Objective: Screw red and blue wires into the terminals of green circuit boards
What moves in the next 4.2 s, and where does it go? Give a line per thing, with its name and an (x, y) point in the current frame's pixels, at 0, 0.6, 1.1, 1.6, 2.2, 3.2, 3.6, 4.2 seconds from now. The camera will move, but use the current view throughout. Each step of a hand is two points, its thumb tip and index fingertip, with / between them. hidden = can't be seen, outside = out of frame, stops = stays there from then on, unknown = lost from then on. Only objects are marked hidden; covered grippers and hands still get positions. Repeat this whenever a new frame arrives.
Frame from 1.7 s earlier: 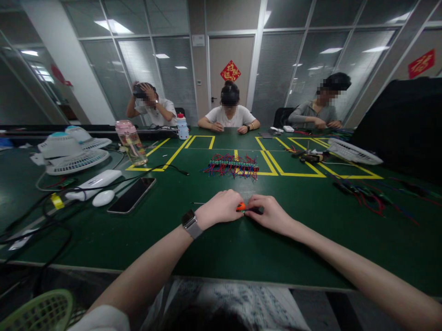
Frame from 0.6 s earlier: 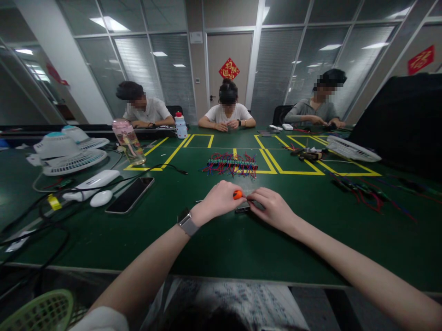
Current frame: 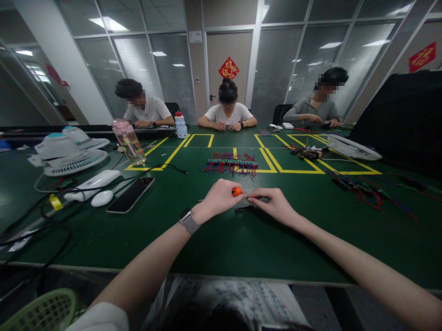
orange and black screwdriver: (234, 192) (233, 198) (233, 200) (233, 200) (237, 197) (234, 192) (249, 211) (253, 213)
green circuit board with wires: (244, 208) (246, 204) (245, 206) (246, 206) (253, 206) (259, 206) stops
left hand: (245, 196)/(244, 197) (245, 210)/(241, 202) (239, 211)/(236, 207) (239, 210)/(236, 205) (248, 204)/(245, 199) (248, 196)/(247, 193) (253, 211)/(253, 210) (255, 213)/(254, 211)
right hand: (250, 199)/(246, 201) (252, 199)/(248, 201) (252, 200)/(249, 201) (252, 199)/(248, 199) (258, 193)/(259, 196) (268, 196)/(266, 198) (265, 202)/(263, 204) (264, 200)/(263, 204)

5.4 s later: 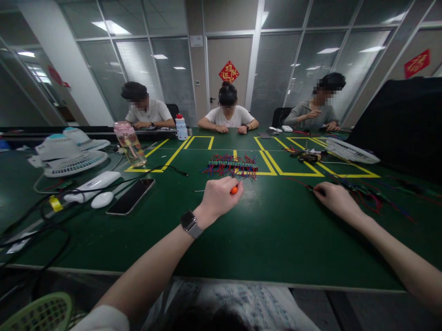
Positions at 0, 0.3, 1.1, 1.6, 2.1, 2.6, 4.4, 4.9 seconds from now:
orange and black screwdriver: (232, 190) (234, 192) (236, 195) (237, 196) (237, 196) (238, 196) stops
green circuit board with wires: (313, 188) (321, 190) (331, 185) (326, 189) (322, 190) (321, 189) (320, 187) (322, 184)
left hand: (242, 184)/(235, 194) (244, 185)/(237, 196) (245, 188)/(238, 196) (246, 188)/(238, 197) (246, 189)/(239, 197) (247, 189)/(239, 198) (248, 191)/(240, 200) (249, 193)/(241, 200)
right hand: (314, 192)/(313, 196) (325, 191)/(324, 195) (333, 187)/(334, 188) (326, 190)/(328, 192) (326, 192)/(325, 193) (327, 193)/(326, 193) (324, 190)/(322, 196) (325, 186)/(322, 191)

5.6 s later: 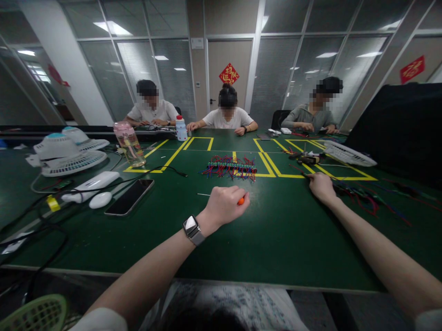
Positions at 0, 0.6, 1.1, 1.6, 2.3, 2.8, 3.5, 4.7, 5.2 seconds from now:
orange and black screwdriver: (240, 200) (240, 201) (242, 202) (242, 204) (229, 171) (232, 180) (234, 180) (240, 191) (242, 190)
green circuit board with wires: hidden hidden (256, 170) (257, 170) (245, 212) (239, 216) stops
left hand: (248, 194)/(239, 202) (249, 195)/(240, 202) (251, 196)/(242, 203) (250, 197)/(242, 204) (230, 168)/(237, 171) (235, 171)/(237, 172) (237, 171)/(239, 173) (244, 177)/(251, 169) (248, 180)/(257, 170)
right hand: (312, 180)/(306, 177) (312, 176)/(310, 175) (268, 171)/(262, 168) (262, 171)/(258, 169) (256, 216)/(248, 216) (241, 220)/(237, 217) (241, 220)/(238, 217) (260, 220)/(251, 209) unknown

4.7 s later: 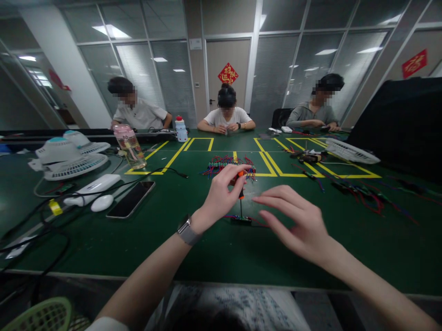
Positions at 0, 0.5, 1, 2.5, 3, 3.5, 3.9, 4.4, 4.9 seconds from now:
green circuit board with wires: (309, 175) (309, 175) (309, 175) (309, 175) (309, 175) (309, 175) (309, 175) (310, 175) (320, 178)

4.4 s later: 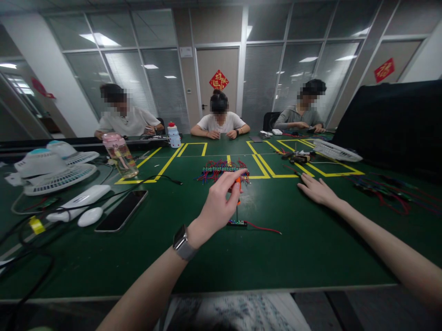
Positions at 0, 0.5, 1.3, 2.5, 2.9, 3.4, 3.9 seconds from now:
orange and black screwdriver: (238, 195) (239, 194) (235, 194) (236, 195) (234, 196) (232, 194) (227, 197)
green circuit board with wires: (300, 177) (310, 179) (335, 187) stops
left hand: (239, 184)/(249, 172) (240, 185)/(250, 173) (240, 182)/(248, 173) (240, 183)/(248, 171) (237, 182)/(244, 169) (234, 183)/(239, 169) (226, 182)/(226, 169)
right hand: (299, 183)/(299, 177) (333, 179)/(337, 192) (233, 229)/(232, 225) (239, 230)/(236, 226) stops

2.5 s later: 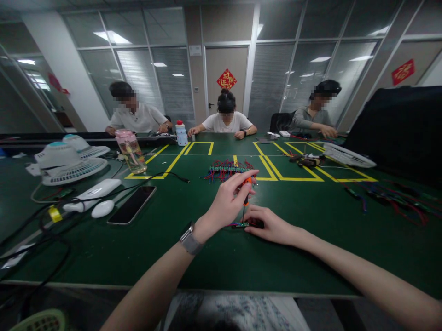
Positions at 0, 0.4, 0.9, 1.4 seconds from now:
orange and black screwdriver: (246, 196) (244, 196) (242, 195) (236, 197)
left hand: (250, 185)/(259, 173) (247, 183)/(254, 171) (244, 184)/(250, 170) (235, 183)/(235, 169)

